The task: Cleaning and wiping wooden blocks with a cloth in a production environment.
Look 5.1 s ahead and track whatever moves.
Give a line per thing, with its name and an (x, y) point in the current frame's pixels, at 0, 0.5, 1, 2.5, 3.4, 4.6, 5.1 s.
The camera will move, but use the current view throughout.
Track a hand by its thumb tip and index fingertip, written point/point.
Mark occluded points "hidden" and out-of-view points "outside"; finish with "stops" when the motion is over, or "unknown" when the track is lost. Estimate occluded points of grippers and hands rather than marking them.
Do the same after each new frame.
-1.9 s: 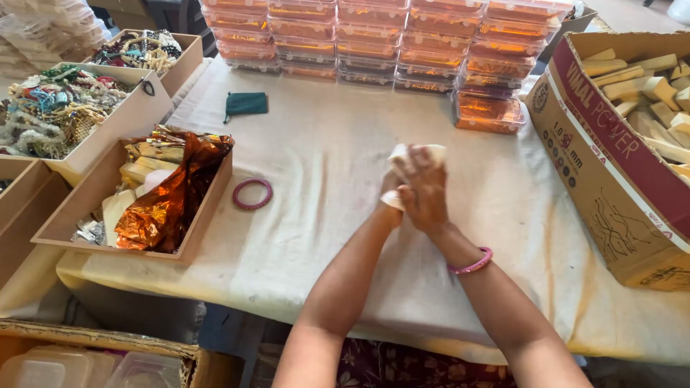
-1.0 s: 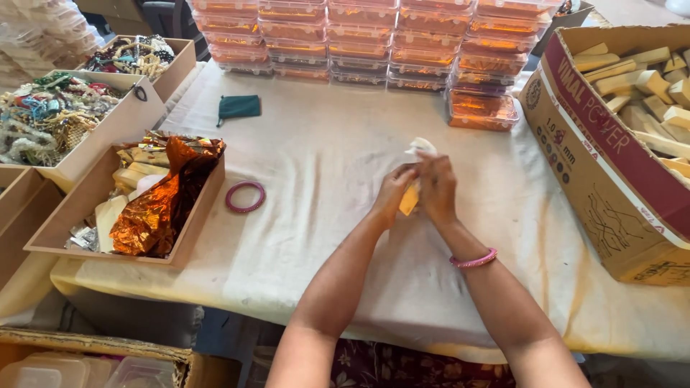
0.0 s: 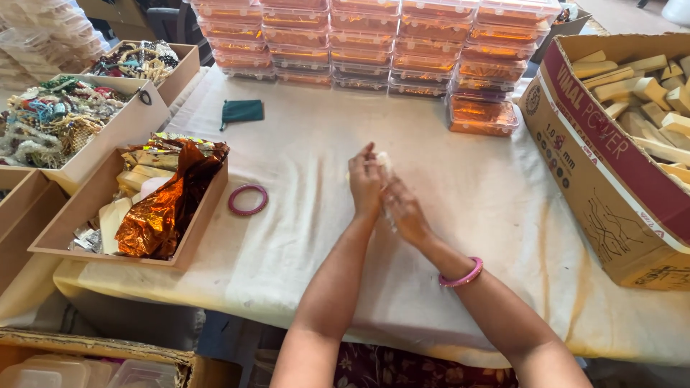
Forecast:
small white cloth: (385, 172) (444, 162) (437, 155) (392, 173) (414, 152) (406, 151) (432, 158)
pale wooden block: (381, 181) (373, 190) (373, 190) (385, 194) hidden hidden (415, 200)
pale wooden block: (374, 165) (433, 188) hidden hidden hidden hidden hidden
left hand: (371, 158)/(372, 145) (438, 189)/(441, 169) (426, 185)/(430, 167) (382, 167)/(394, 158) (401, 170)/(406, 157) (393, 167)/(399, 157) (421, 181)/(431, 172)
right hand: (391, 192)/(388, 170) (463, 163)/(460, 146) (437, 165)/(438, 153) (391, 192)/(385, 175) (411, 181)/(426, 149) (403, 182)/(412, 153) (437, 166)/(438, 151)

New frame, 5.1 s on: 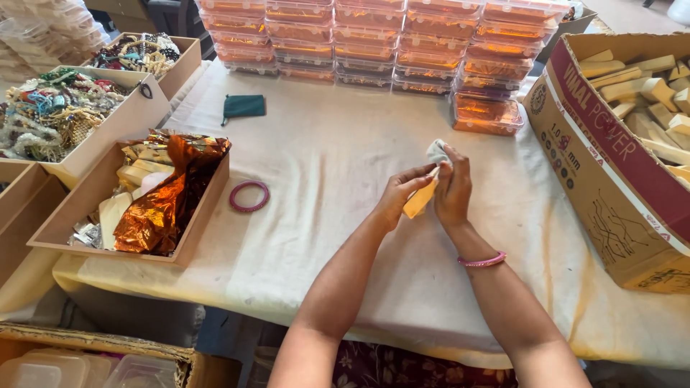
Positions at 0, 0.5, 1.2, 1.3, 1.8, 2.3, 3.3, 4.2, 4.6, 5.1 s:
small white cloth: (438, 154) (437, 159) (431, 179) (432, 180) (412, 178) (431, 175) (420, 175) (390, 181) (437, 159) (432, 159)
pale wooden block: (420, 196) (407, 200) (420, 184) (424, 179) (382, 166) (428, 175) (366, 192) (369, 185) stops
pale wooden block: hidden hidden hidden hidden (423, 183) hidden hidden (384, 166) (410, 189) (418, 199)
left hand: (427, 177)/(436, 168) (411, 171)/(422, 166) (428, 191)/(425, 170) (427, 183)/(424, 160) (372, 155)/(373, 140) (434, 174)/(430, 159) (400, 168)/(396, 153) (375, 158)/(380, 144) (409, 170)/(421, 155) (428, 178)/(430, 164)
right hand: (444, 162)/(444, 147) (411, 176)/(415, 152) (440, 158)/(422, 159) (445, 157)/(414, 160) (392, 190)/(392, 164) (447, 161)/(442, 148) (410, 183)/(416, 166) (390, 203)/(377, 182) (421, 171)/(425, 161) (432, 168)/(436, 148)

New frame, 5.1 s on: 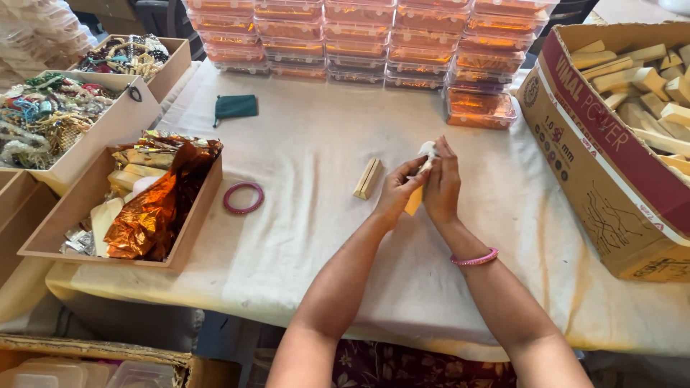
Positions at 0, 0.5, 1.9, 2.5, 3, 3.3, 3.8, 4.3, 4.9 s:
small white cloth: (428, 153) (393, 216) (409, 171) (419, 175) (381, 192) (432, 166) (412, 194) (418, 148) (382, 214)
pale wooden block: (367, 178) (367, 178) (367, 178) (367, 178) (367, 178) (367, 178) hidden hidden (357, 165)
pale wooden block: (415, 194) (366, 158) (402, 167) (413, 173) (366, 156) (427, 194) (401, 162) (410, 165) (421, 169)
left hand: (425, 173)/(427, 158) (361, 150)/(354, 136) (406, 168)/(405, 154) (413, 173)/(412, 154) (361, 154)/(356, 144) (428, 174)/(426, 159) (390, 171)/(379, 150) (402, 162)/(409, 147) (347, 156)/(343, 142)
right hand: (429, 162)/(432, 142) (386, 186)/(379, 180) (418, 165)/(416, 155) (435, 160)/(423, 153) (383, 194)/(378, 173) (445, 161)/(438, 144) (404, 180)/(413, 162) (405, 175)/(408, 151) (380, 202)/(371, 185)

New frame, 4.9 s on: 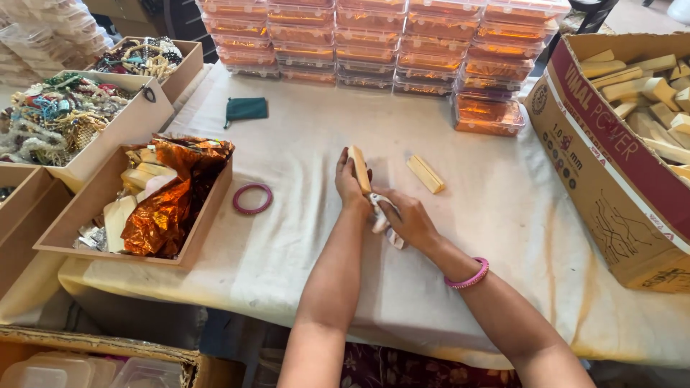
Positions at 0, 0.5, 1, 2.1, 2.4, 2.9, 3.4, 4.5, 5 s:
small white cloth: (384, 219) (427, 174) (423, 167) (391, 184) (416, 164) (380, 187) (381, 186) (377, 188) (393, 178)
pale wooden block: (360, 170) (414, 175) (404, 192) (390, 179) (402, 196) (382, 170) (385, 169) (378, 172) (389, 178)
left hand: (350, 161)/(347, 147) (425, 184)/(431, 165) (398, 171)/(412, 160) (363, 157)/(395, 157) (392, 163)/(407, 167) (348, 157)/(374, 148) (352, 155)/(380, 148) (366, 161)/(369, 145) (361, 155)/(390, 153)
right hand: (383, 207)/(374, 190) (431, 171)/(435, 170) (413, 176)/(419, 160) (400, 193)/(397, 171) (414, 182)/(406, 163) (386, 205)/(376, 199) (388, 204)/(376, 195) (389, 206)/(374, 197) (395, 197)/(382, 188)

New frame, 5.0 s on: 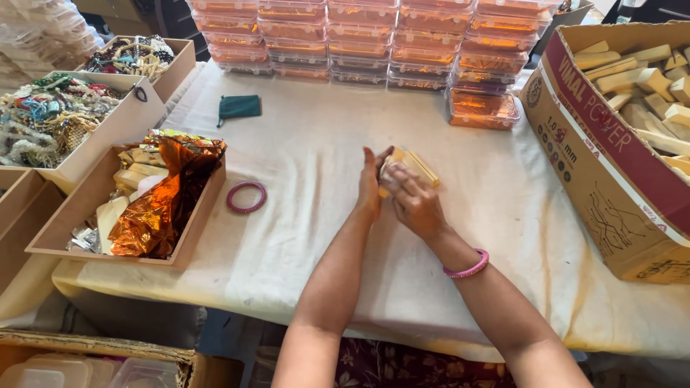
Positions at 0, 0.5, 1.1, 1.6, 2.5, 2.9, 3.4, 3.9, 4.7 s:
small white cloth: (392, 172) (379, 181) (393, 168) (432, 174) (388, 168) (381, 181) (432, 165) (412, 172) (395, 162)
pale wooden block: (388, 172) (377, 167) (385, 166) hidden hidden hidden (417, 175) (389, 174) (383, 183)
pale wooden block: (420, 169) (420, 169) (420, 169) (417, 170) (383, 166) (377, 163) (392, 175) hidden hidden
left hand: (360, 150)/(389, 147) (344, 152)/(376, 146) (374, 157)/(384, 150) (406, 175)/(400, 160) (365, 155)/(371, 139) (365, 150)/(370, 137) (391, 182)/(384, 156) (400, 172)/(383, 155) (365, 154)/(388, 146)
right hand: (394, 192)/(382, 183) (386, 203)/(372, 185) (393, 193)/(384, 179) (421, 182)/(434, 165) (387, 194)/(380, 181) (384, 204)/(376, 189) (424, 175)/(429, 162) (416, 175)/(412, 168) (388, 192)/(383, 175)

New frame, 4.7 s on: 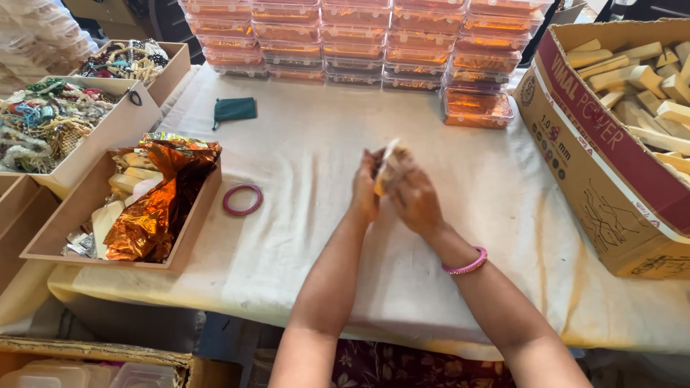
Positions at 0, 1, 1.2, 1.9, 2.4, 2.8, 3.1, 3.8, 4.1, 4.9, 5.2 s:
small white cloth: (391, 160) (380, 159) (427, 151) (398, 166) (380, 166) (416, 147) (411, 144) (418, 180) (420, 177) (405, 175) (429, 168)
pale wooden block: (381, 181) (391, 152) (395, 174) (380, 171) (368, 154) (404, 179) (414, 169) (403, 189) (405, 188) stops
left hand: (362, 152)/(385, 143) (376, 156)/(386, 142) (393, 160)/(396, 146) (366, 157)/(368, 147) (368, 156)/(372, 138) (404, 172)/(402, 149) (410, 181)/(407, 152) (404, 197)/(408, 155) (410, 201)/(398, 153) (401, 195)/(393, 151) (415, 203)/(396, 153)
right hand: (385, 190)/(380, 173) (375, 196)/(372, 176) (421, 163)/(422, 150) (393, 185)/(396, 176) (378, 203)/(385, 163) (409, 170)/(417, 143) (411, 171)/(412, 151) (429, 172)/(426, 166) (409, 180)/(411, 170) (406, 191)/(402, 182) (433, 184)/(430, 172)

